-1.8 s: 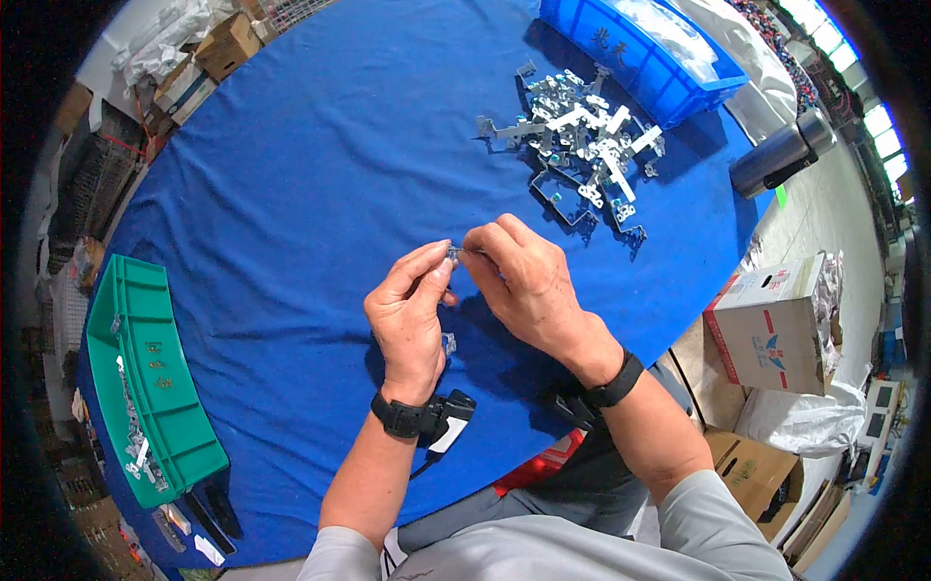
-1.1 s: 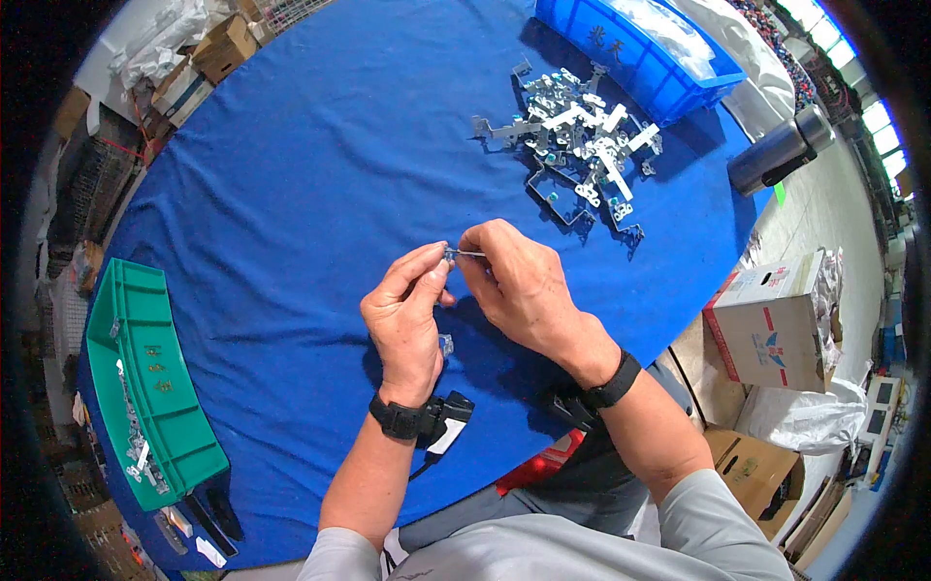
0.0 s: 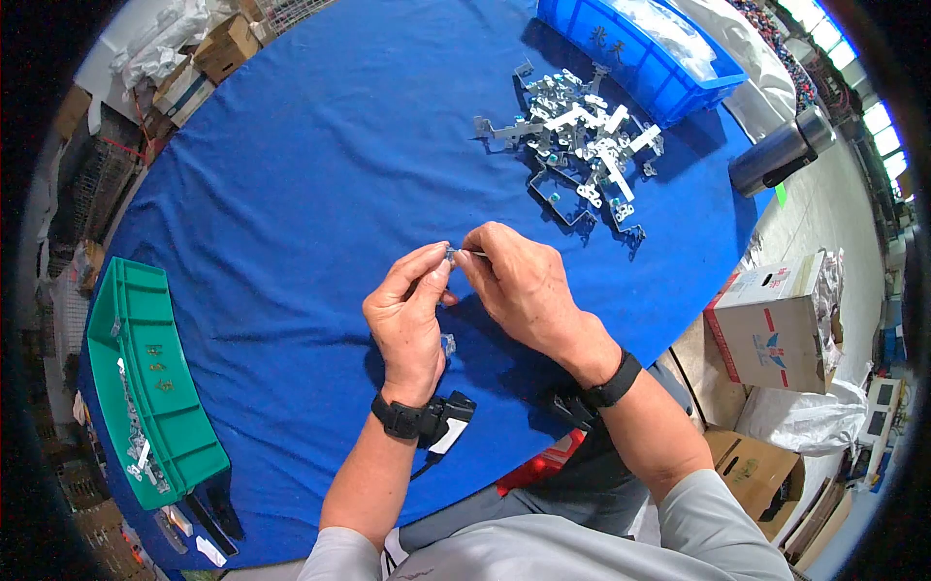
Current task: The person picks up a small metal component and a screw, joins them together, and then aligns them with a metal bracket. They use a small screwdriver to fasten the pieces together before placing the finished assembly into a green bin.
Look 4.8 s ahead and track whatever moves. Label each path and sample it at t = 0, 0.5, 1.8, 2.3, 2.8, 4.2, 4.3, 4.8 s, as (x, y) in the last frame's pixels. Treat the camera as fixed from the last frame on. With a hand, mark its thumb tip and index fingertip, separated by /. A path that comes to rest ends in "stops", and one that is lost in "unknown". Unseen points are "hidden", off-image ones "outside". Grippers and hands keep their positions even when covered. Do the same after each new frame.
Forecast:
thin metal hand tool: (474, 254) (473, 253) (467, 255) (457, 250) (456, 248) (454, 251) (453, 252) (462, 251)

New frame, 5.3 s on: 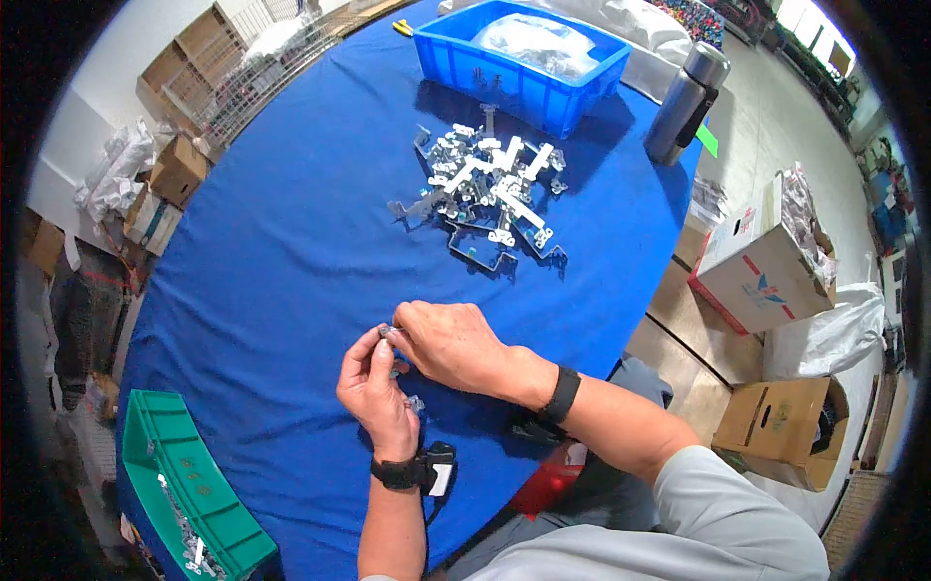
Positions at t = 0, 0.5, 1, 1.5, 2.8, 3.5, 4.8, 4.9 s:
bent metal bracket: (396, 372) (396, 370) (396, 370) (393, 373) hidden (228, 463) stops
bent metal bracket: (474, 260) (474, 260) (474, 260) hidden (413, 295) (403, 315) (419, 336) (417, 342)
left hand: (380, 341)/(376, 328) (382, 341)/(376, 328) (382, 341)/(375, 327) (377, 341)/(371, 328) (241, 411)/(231, 394) (369, 325)/(388, 295) (397, 322)/(411, 302) (396, 327)/(413, 307)
right hand: (393, 335)/(410, 328) (395, 334)/(414, 328) (408, 331)/(416, 325) (473, 271)/(474, 270) (425, 322)/(434, 317) (422, 340)/(417, 337) (424, 327)/(427, 333) (426, 331)/(428, 335)

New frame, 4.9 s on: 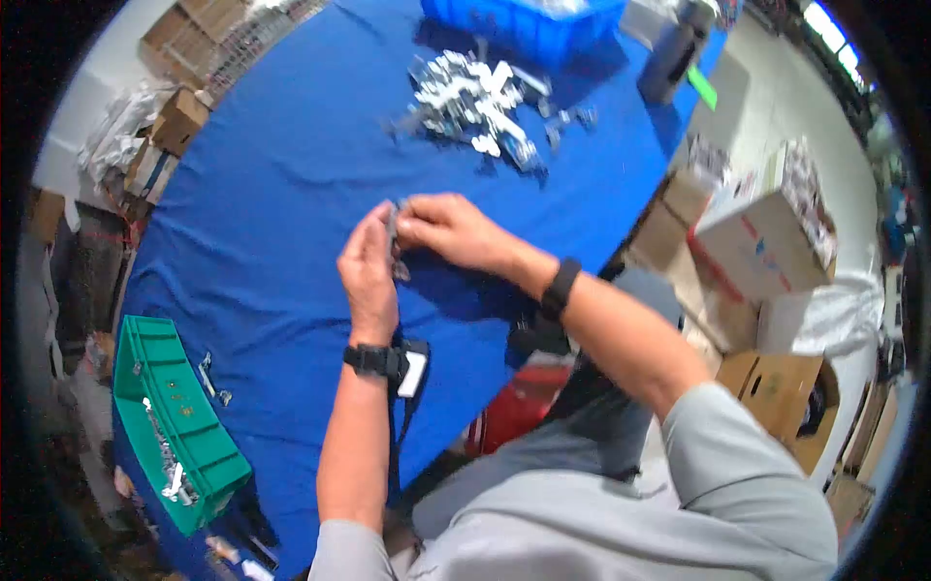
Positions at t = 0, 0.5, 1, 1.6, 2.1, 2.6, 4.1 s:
bent metal bracket: (394, 241) (403, 240) (404, 245) (406, 245) (404, 243) (402, 242) (366, 233)
left hand: (372, 219)/(392, 206) (379, 220)/(396, 206) (381, 217)/(395, 203) (387, 216)/(400, 201) (385, 217)/(396, 204) (385, 216)/(398, 204) (362, 229)/(363, 196)
right hand: (401, 225)/(405, 233) (409, 225)/(411, 233) (406, 223)/(404, 222) (401, 215)/(399, 220) (400, 213)/(401, 221) (399, 212)/(400, 221) (393, 181)/(397, 177)

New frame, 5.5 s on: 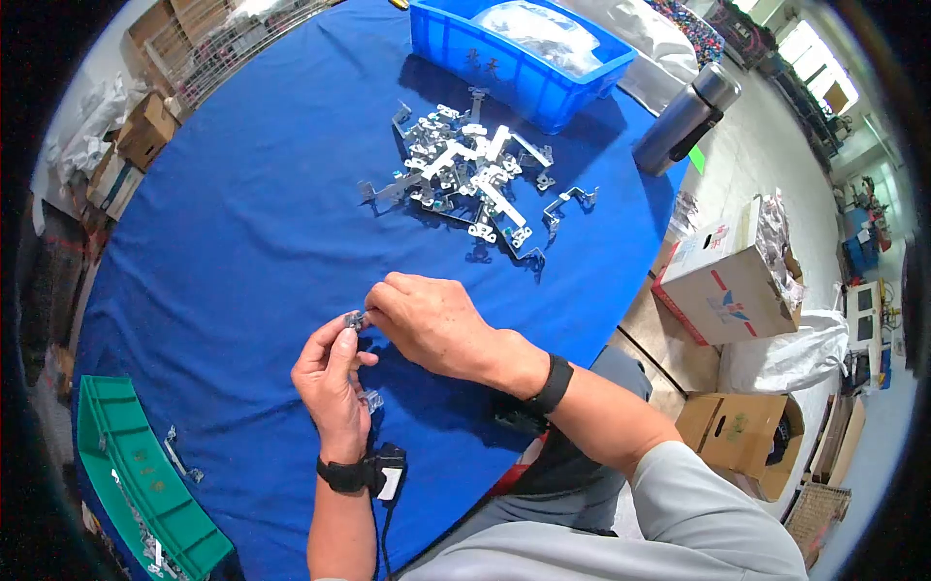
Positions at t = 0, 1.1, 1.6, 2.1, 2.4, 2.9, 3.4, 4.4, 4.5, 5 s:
bent metal bracket: (358, 365) (339, 367) stops
left hand: (346, 331)/(347, 314) (329, 333)/(326, 317) (335, 332)/(327, 315) (333, 333)/(329, 315) stops
right hand: (378, 315)/(383, 308) (361, 310)/(365, 304) (363, 315)/(370, 310) (364, 315)/(371, 310) (361, 316)/(368, 308) stops

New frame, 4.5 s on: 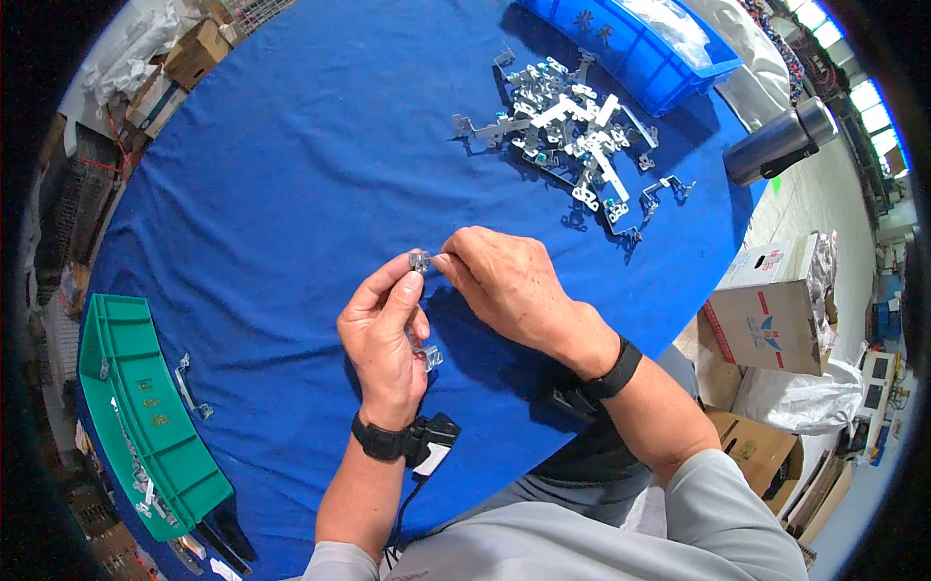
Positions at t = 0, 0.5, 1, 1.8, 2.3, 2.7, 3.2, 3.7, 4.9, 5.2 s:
thin metal hand tool: (438, 257) (448, 260) (438, 258) (459, 258) (458, 256) (461, 255) (461, 252) (457, 256) (463, 260) (466, 259)

